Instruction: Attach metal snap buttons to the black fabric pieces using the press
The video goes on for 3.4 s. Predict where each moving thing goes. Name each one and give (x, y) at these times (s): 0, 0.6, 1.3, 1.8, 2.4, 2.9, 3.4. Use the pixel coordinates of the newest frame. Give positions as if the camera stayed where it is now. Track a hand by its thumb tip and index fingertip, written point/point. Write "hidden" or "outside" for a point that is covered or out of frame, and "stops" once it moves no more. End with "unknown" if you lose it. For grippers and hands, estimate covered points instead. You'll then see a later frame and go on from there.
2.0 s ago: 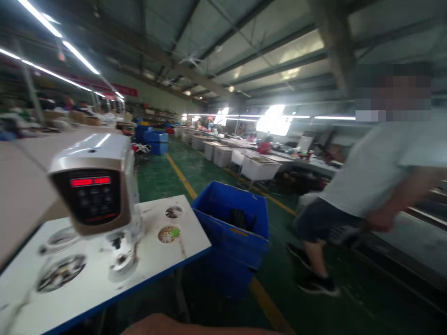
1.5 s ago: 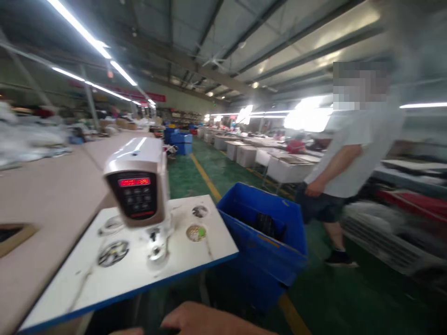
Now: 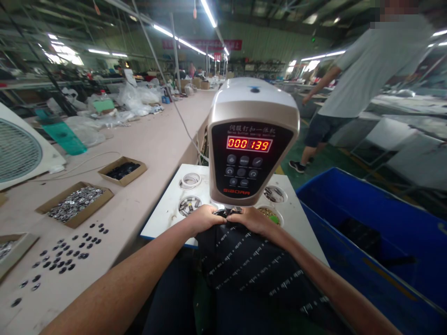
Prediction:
black printed fabric piece: (251, 270) (248, 268) (244, 268) (244, 268) (237, 271) (233, 272) (229, 273)
left hand: (226, 222)/(226, 222) (226, 223)/(224, 222) (221, 219)/(216, 214) (216, 219)/(221, 215) (224, 221)/(222, 219) (222, 223)/(222, 218) (218, 222)/(221, 216)
right hand: (229, 217)/(230, 222) (230, 216)/(229, 218) (230, 215)/(231, 213) (233, 217)/(231, 219) stops

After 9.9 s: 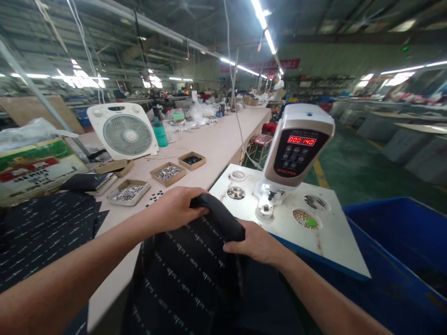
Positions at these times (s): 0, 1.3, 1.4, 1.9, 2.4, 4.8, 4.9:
black printed fabric piece: (189, 270) (198, 272) (186, 270) (203, 265) (210, 283) hidden hidden
left hand: (205, 209)/(209, 204) (207, 211)/(212, 199) (210, 205)/(212, 202) (189, 200)/(183, 180) (209, 244)/(207, 243) (217, 287)/(207, 292) (218, 289)/(209, 292)
right hand: (224, 246)/(221, 226) (217, 223)/(220, 193) (217, 233)/(217, 218) (231, 223)/(228, 223) (222, 246)/(217, 231) (174, 201)/(173, 203) (174, 201)/(173, 203)

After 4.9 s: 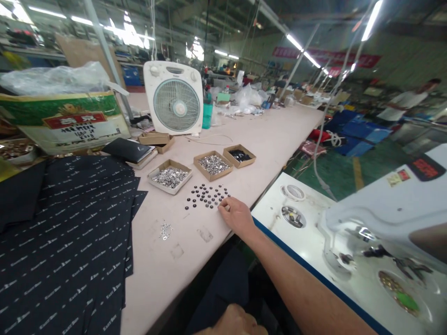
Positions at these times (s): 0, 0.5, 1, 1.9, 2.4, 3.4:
black printed fabric piece: hidden (261, 321) outside outside outside outside
small black snap button: hidden hidden hidden (220, 214) outside outside
right hand: (222, 206)/(220, 208) (220, 214)/(216, 213) (220, 217)/(214, 215) (223, 217)/(220, 219) outside outside

